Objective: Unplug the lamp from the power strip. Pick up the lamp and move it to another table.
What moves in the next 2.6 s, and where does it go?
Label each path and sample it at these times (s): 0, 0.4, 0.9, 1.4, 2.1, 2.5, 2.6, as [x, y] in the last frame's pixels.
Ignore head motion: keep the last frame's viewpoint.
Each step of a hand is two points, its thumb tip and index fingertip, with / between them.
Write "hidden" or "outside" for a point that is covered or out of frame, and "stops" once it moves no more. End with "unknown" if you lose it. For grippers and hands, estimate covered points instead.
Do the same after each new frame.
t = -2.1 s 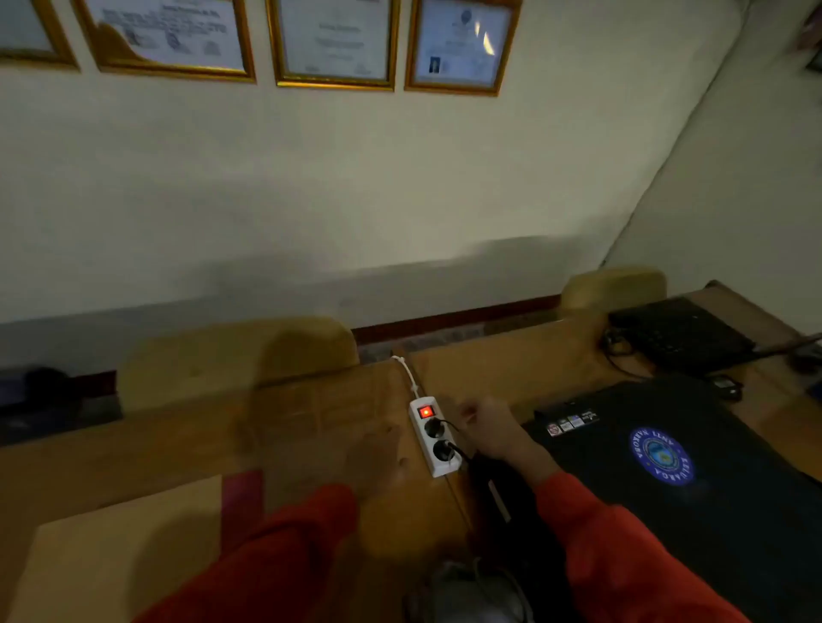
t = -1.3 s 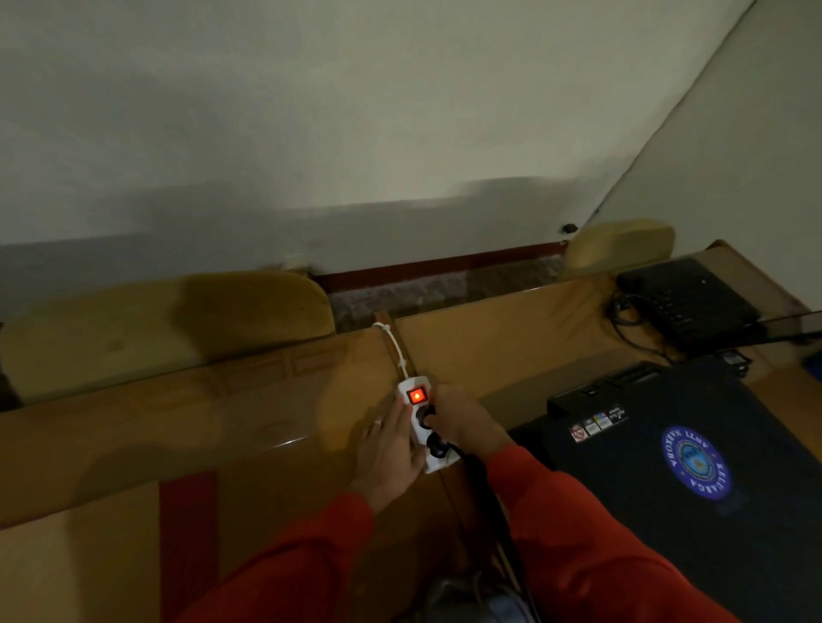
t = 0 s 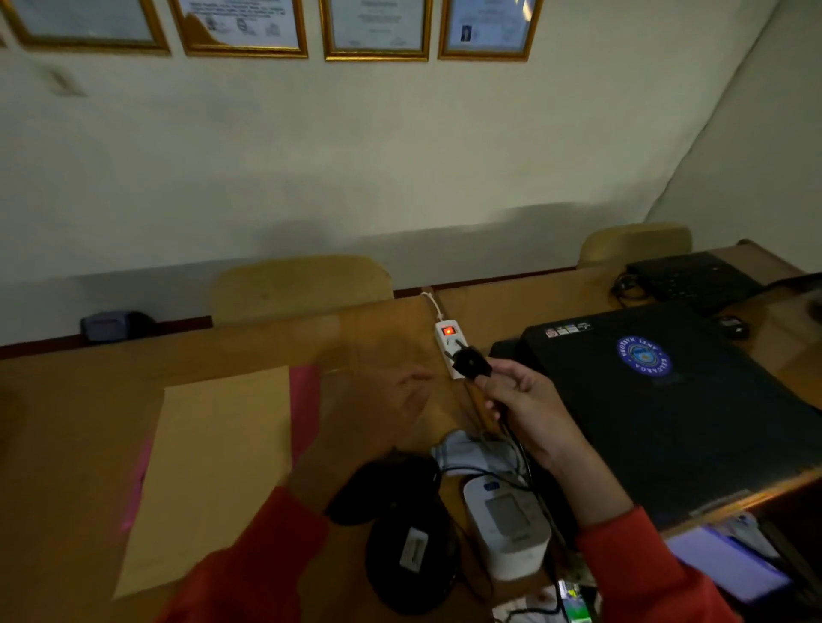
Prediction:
black gooseneck desk lamp: [401, 520] [398, 513] [376, 526] [369, 514] [364, 505] [292, 507] [250, 514]
black two-pin lamp plug with cord: [470, 362] [456, 431] [458, 452] [463, 465] [468, 467] [407, 420] [372, 413]
left hand: [399, 379]/[407, 374] [447, 481]/[428, 442] [403, 511]/[398, 491] [410, 497]/[361, 472] [408, 492]/[348, 479] [316, 525]/[234, 504] [257, 539]/[161, 530]
right hand: [476, 381]/[472, 363] [458, 453]/[458, 432] [465, 473]/[457, 453] [475, 484]/[466, 464] [480, 487]/[472, 467] [421, 443]/[414, 421] [386, 437]/[380, 416]

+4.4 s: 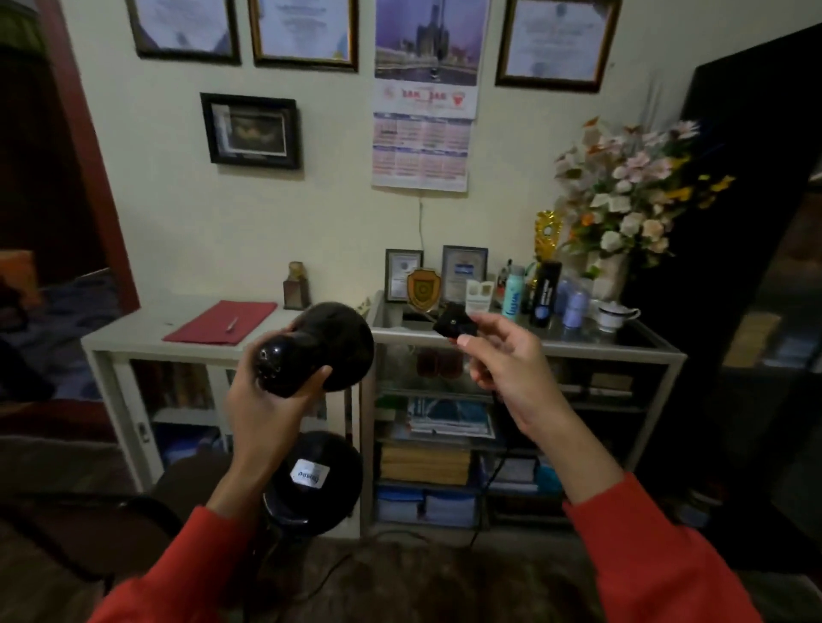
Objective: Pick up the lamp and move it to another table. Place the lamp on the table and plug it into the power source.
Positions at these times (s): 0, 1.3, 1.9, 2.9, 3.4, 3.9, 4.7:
black gooseneck desk lamp: [312, 405] [294, 287] [305, 291] [307, 290] [306, 297] stops
black two-pin lamp plug with cord: [453, 322] [333, 213] [340, 220] [354, 278] [354, 309] [351, 314] [351, 317]
left hand: [329, 375]/[292, 336] [297, 261]/[282, 247] [311, 266]/[297, 254] [320, 286]/[319, 283] [351, 325]/[348, 316] stops
right hand: [458, 338]/[462, 314] [335, 220]/[335, 212] [342, 225]/[342, 217] [357, 282]/[353, 275] [357, 305]/[350, 309] [355, 306]/[352, 308] [353, 311]/[353, 315]

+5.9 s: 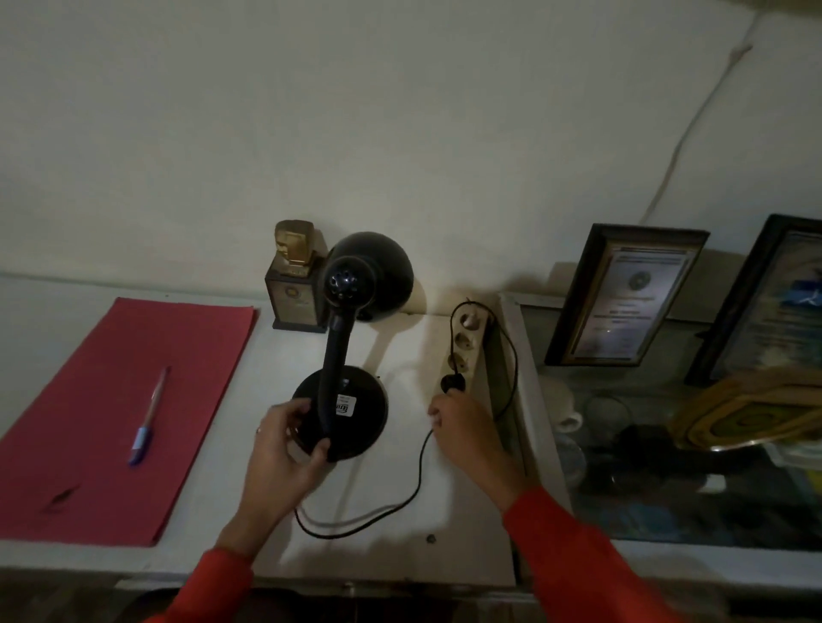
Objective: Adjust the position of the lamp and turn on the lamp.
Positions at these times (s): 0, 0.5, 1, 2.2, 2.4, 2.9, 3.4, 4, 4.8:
black gooseneck desk lamp: [343, 344] [349, 345] [368, 342] [363, 333] [353, 324] [354, 304] [360, 301] [369, 291] [370, 291]
left hand: [330, 442]/[319, 405] [338, 445]/[328, 383] [360, 434]/[335, 396] [364, 435]/[345, 385] [363, 420]/[334, 376] [373, 389]/[337, 358] [383, 384]/[347, 352] [381, 371]/[354, 338] [349, 407]/[340, 372]
right hand: [443, 415]/[432, 411] [370, 446]/[383, 428] [345, 415]/[370, 377] [364, 415]/[397, 362] [359, 407]/[383, 351] [360, 381]/[379, 325] [383, 387]/[407, 332] [396, 367]/[405, 332] [359, 378]/[363, 333]

